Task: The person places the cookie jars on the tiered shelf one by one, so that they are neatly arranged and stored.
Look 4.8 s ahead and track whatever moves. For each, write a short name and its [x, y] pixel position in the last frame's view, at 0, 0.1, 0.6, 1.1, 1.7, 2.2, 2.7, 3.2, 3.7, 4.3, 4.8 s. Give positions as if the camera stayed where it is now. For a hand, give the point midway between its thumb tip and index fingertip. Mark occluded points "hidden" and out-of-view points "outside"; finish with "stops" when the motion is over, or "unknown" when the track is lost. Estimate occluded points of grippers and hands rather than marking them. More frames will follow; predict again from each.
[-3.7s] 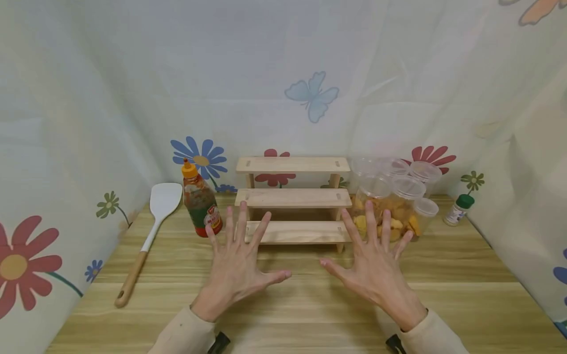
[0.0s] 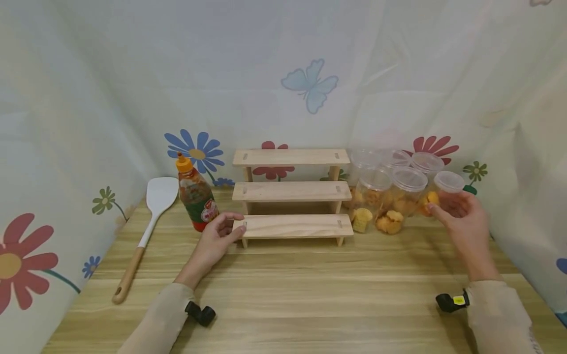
small clear cookie jar: [439, 197] [447, 191] [464, 171] [413, 144] [331, 128] [283, 131] [258, 135] [251, 138] stops
right hand: [427, 197] [434, 193] [448, 173] [399, 144] [325, 127] [278, 129] [253, 135] [249, 139] [251, 139] [272, 134] [325, 136]

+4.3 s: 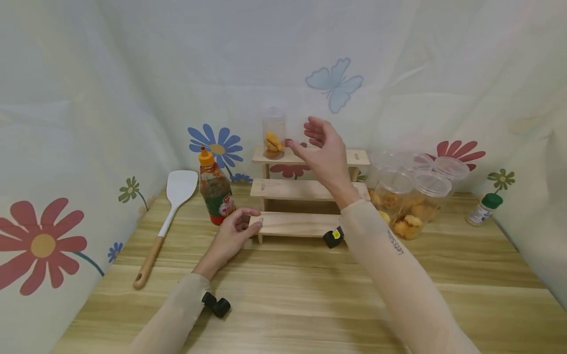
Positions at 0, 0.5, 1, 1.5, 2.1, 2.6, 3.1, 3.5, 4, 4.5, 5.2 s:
tall clear jar of brown and golden cookies: [419, 206] [419, 206] [419, 206] [419, 206] [419, 206] [424, 206] [425, 205] [425, 206] [423, 206] [426, 203] [449, 186]
right hand: [294, 132] [348, 136] [418, 153] [438, 176] [423, 191] [413, 198] [410, 204] [407, 208] [405, 210] [408, 207] [427, 193]

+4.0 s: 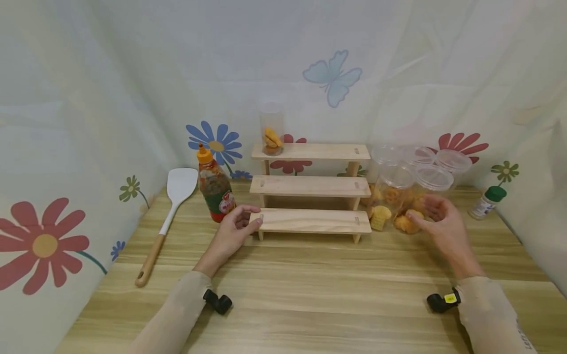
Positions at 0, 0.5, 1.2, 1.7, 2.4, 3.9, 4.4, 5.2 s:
tall clear jar of brown and golden cookies: [420, 202] [423, 197] [444, 179] [462, 147] [372, 122] [310, 117] stops
right hand: [406, 205] [409, 202] [429, 187] [437, 152] [358, 125] [304, 129] [305, 131] [322, 123]

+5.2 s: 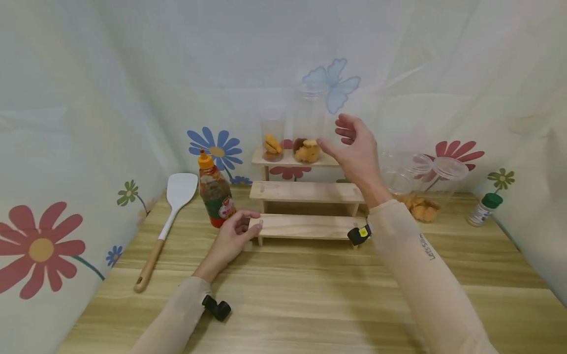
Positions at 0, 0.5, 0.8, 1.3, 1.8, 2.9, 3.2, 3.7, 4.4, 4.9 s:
tall clear jar of square yellow crackers: [393, 187] [393, 187] [393, 187] [393, 187] [393, 187] [387, 203] [387, 203] [392, 200] [404, 185] [394, 163]
right hand: [322, 129] [364, 130] [393, 141] [401, 172] [388, 190] [374, 205] [375, 205] [380, 201] [392, 187] [384, 164]

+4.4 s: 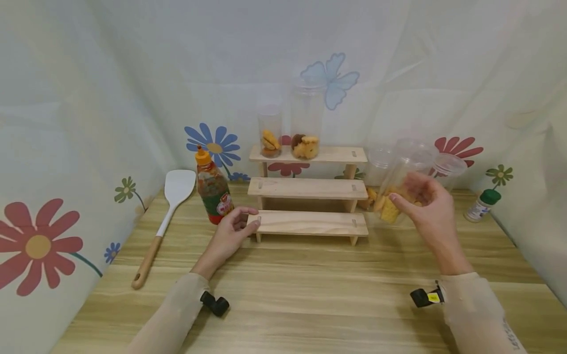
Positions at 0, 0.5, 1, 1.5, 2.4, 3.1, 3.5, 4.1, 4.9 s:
tall clear jar of square yellow crackers: [401, 182] [392, 160] [368, 130] [350, 124] [349, 121] stops
right hand: [390, 184] [382, 161] [358, 132] [342, 127] [340, 128] [353, 130] [383, 137] [437, 151] [449, 167]

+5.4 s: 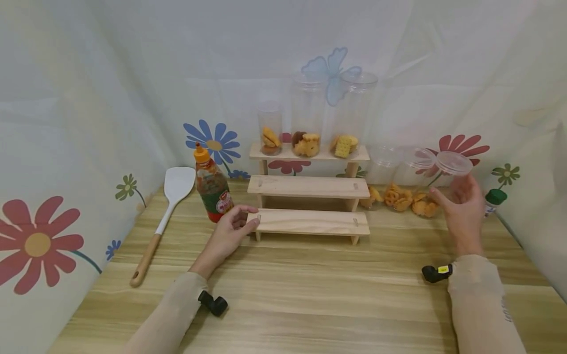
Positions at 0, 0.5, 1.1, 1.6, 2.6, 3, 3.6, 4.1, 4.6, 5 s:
tall clear jar of round golden cookies: [439, 185] [439, 185] [438, 186] [447, 177] [457, 155] [437, 152] [363, 150] [311, 143] [277, 147] [267, 156]
right hand: [439, 178] [429, 185] [429, 186] [439, 179] [446, 156] [428, 154] [360, 150] [307, 145] [273, 150] [265, 155]

